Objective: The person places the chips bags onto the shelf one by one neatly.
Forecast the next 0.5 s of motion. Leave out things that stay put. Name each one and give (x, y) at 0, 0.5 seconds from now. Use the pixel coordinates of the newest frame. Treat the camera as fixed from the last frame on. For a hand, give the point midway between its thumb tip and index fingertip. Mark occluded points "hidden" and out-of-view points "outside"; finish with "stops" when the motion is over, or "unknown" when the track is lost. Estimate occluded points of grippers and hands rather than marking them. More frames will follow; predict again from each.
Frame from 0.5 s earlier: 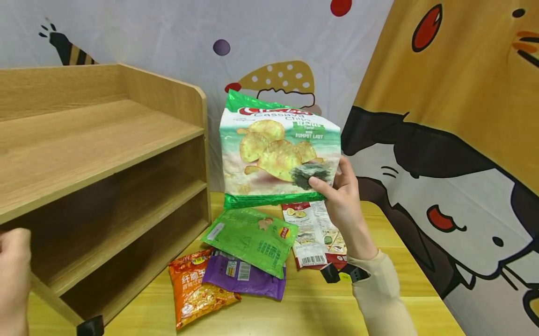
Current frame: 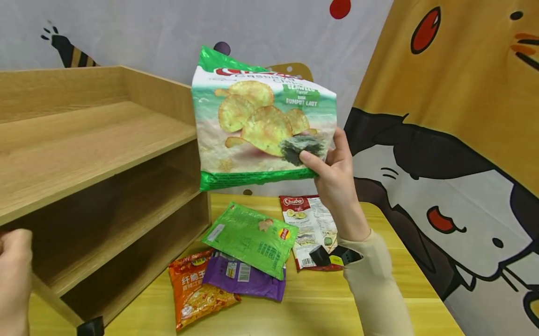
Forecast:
green and white Chuba cassava chips bag: (261, 126) (215, 111)
right hand: (312, 140) (277, 122)

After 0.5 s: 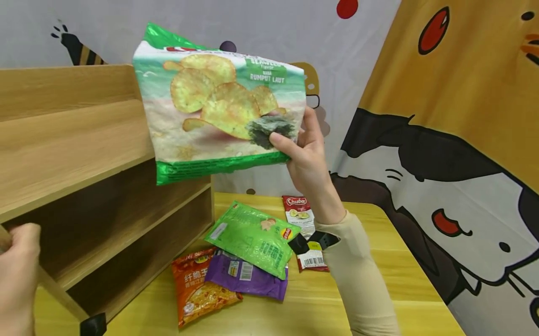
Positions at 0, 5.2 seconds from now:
green and white Chuba cassava chips bag: (221, 110) (57, 156)
right hand: (282, 122) (90, 165)

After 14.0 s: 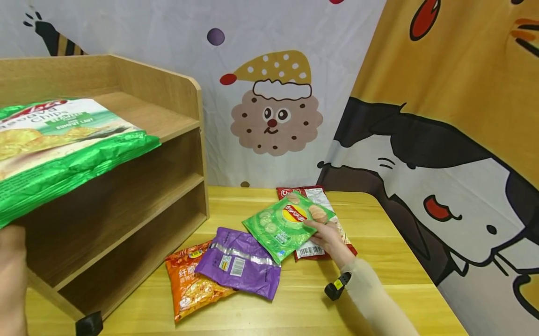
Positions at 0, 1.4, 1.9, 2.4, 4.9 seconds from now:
light green Lay's chips bag: (287, 225) (291, 218) (290, 213) (289, 197) hidden
right hand: (311, 222) (314, 204) (313, 197) (314, 181) unknown

